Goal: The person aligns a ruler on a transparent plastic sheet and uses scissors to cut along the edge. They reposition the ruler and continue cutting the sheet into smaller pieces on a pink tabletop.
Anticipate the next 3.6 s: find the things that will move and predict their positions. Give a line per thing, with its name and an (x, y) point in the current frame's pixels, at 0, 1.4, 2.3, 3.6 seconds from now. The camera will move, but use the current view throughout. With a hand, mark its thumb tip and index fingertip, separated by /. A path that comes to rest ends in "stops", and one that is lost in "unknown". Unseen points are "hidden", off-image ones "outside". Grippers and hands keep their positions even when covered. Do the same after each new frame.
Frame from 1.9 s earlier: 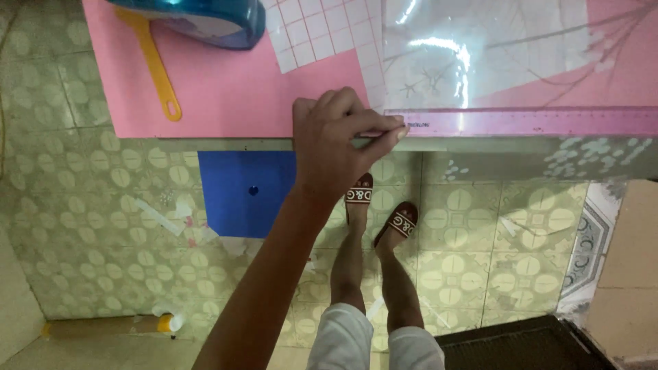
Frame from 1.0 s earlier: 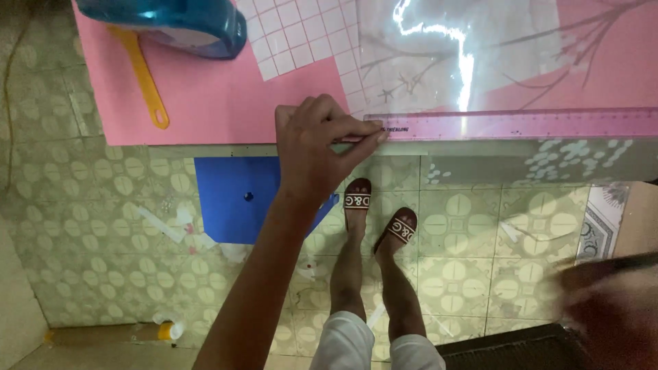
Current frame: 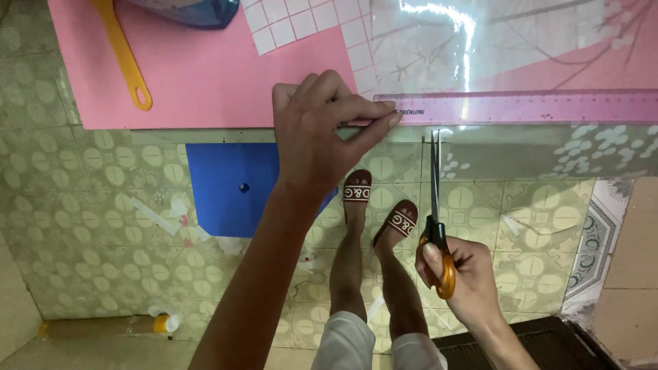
orange-handled scissors: (435, 224) (434, 221) (430, 220) (494, 258)
right hand: (421, 245)/(429, 281) (419, 242)/(430, 280) (414, 242)/(418, 276) (471, 281)/(463, 290)

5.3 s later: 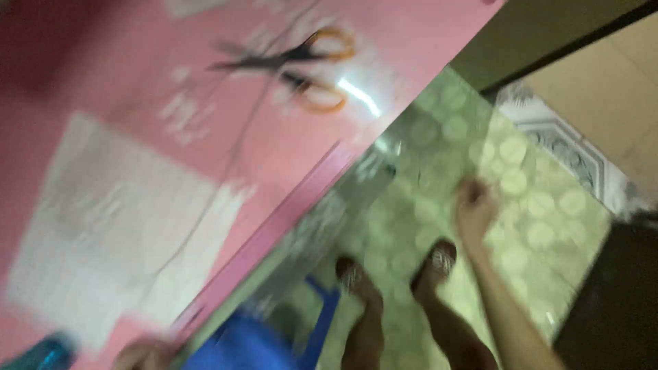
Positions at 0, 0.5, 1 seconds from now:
dark flashlight with wrist strap: (387, 164) (392, 157) (452, 176)
right hand: (455, 187)/(453, 184) (384, 175)/(384, 166) (437, 180)/(460, 167)

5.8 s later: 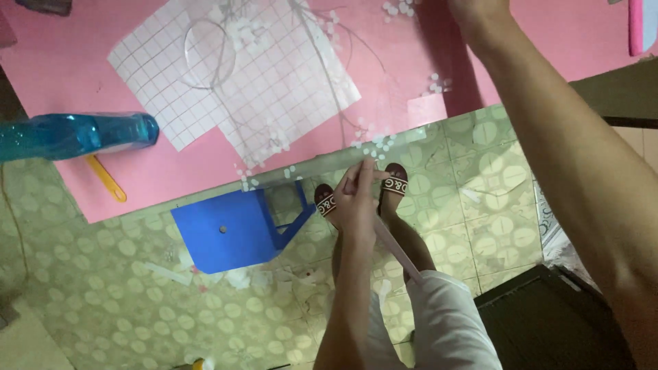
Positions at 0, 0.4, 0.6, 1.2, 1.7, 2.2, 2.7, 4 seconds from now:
pink plastic ruler: (396, 250) (382, 268) (388, 296) (426, 254) (452, 198) (565, 181) (498, 142) (454, 97)
orange-handled scissors: hidden (544, 21) (472, 250) (508, 281) (588, 221) (656, 222) (622, 169) (460, 103)
transparent floral plastic sheet: (329, 77) (327, 81) (327, 81) (327, 81) (327, 81) (328, 78) (327, 71) (314, 76)
left hand: (371, 159)/(378, 162) (353, 194)/(357, 210) (323, 244)/(339, 240) (362, 240)/(367, 235) (339, 194)/(350, 188) (351, 160)/(364, 160) (349, 157)/(363, 153) (328, 146)/(325, 131)

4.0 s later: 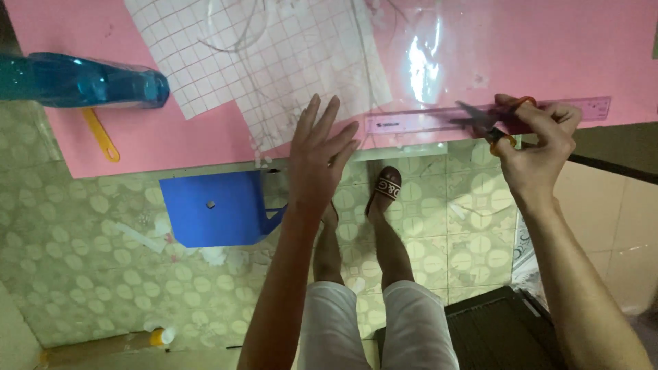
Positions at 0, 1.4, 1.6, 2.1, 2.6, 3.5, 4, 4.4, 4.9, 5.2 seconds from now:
pink plastic ruler: (488, 116) (500, 123) (501, 125) (500, 127) (502, 127) (498, 127) stops
orange-handled scissors: (493, 123) (505, 113) (506, 114) (503, 119) (504, 117) (503, 117) (503, 117) (529, 206) (395, 221) (392, 216)
left hand: (356, 142)/(357, 125) (395, 131)/(391, 127) (394, 132)/(391, 126) (393, 135)/(391, 130) (394, 135)/(391, 129) (392, 135)/(392, 130) (392, 135)/(390, 130) (391, 136)/(389, 136) stops
right hand: (498, 136)/(514, 107) (505, 112)/(525, 101) (511, 114)/(523, 103) (516, 127)/(527, 112) (511, 116)/(520, 109) (515, 124)/(521, 111) (513, 125)/(521, 109) (529, 214)/(520, 205) (385, 230)/(390, 257) (381, 228)/(387, 254)

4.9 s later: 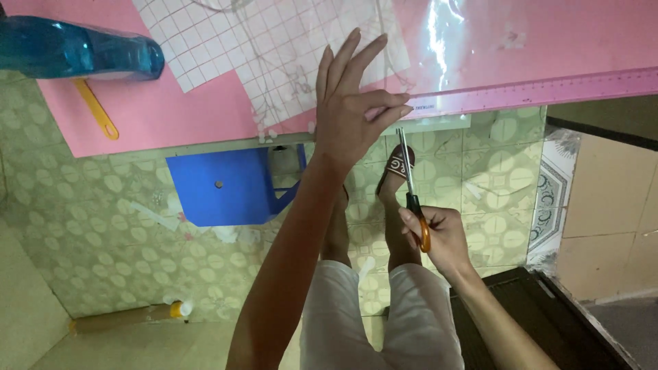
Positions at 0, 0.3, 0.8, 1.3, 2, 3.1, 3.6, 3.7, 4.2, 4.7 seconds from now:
orange-handled scissors: (412, 199) (408, 194) (406, 192) (403, 192) (443, 219) (481, 204) (407, 213) (405, 206) (394, 193) (397, 182)
transparent floral plastic sheet: (375, 49) (375, 49) (375, 49) (375, 49) (375, 49) (375, 49) (356, 34) (355, 35) (354, 47) (358, 49)
left hand: (410, 104)/(407, 106) (411, 103)/(408, 107) (411, 101)/(408, 105) (412, 101)/(408, 108) (410, 102)/(408, 102) (345, 156)/(360, 163) (358, 137)/(365, 132) (362, 137)/(365, 128) (367, 140)/(367, 138) (372, 146)/(370, 146)
right hand: (401, 209)/(406, 238) (397, 207)/(403, 234) (393, 204)/(400, 234) (388, 204)/(403, 238) (425, 213)/(435, 228) (463, 202)/(459, 224) (394, 226)/(395, 249) (391, 221)/(391, 244) (381, 207)/(381, 234) (381, 195)/(382, 225)

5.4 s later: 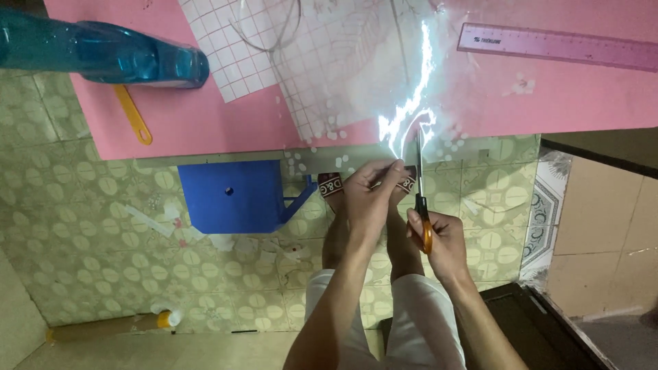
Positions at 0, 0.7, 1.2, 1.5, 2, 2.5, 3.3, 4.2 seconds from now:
orange-handled scissors: (422, 197) (420, 197) (420, 195) (420, 194) (419, 190) (419, 186) (418, 183) (418, 181)
right hand: (406, 211)/(406, 239) (403, 211)/(404, 239) (403, 206)/(404, 236) (402, 207)/(404, 234) (400, 204)/(402, 230) (400, 198)/(404, 229) (399, 195)/(404, 227) (397, 192)/(403, 223)

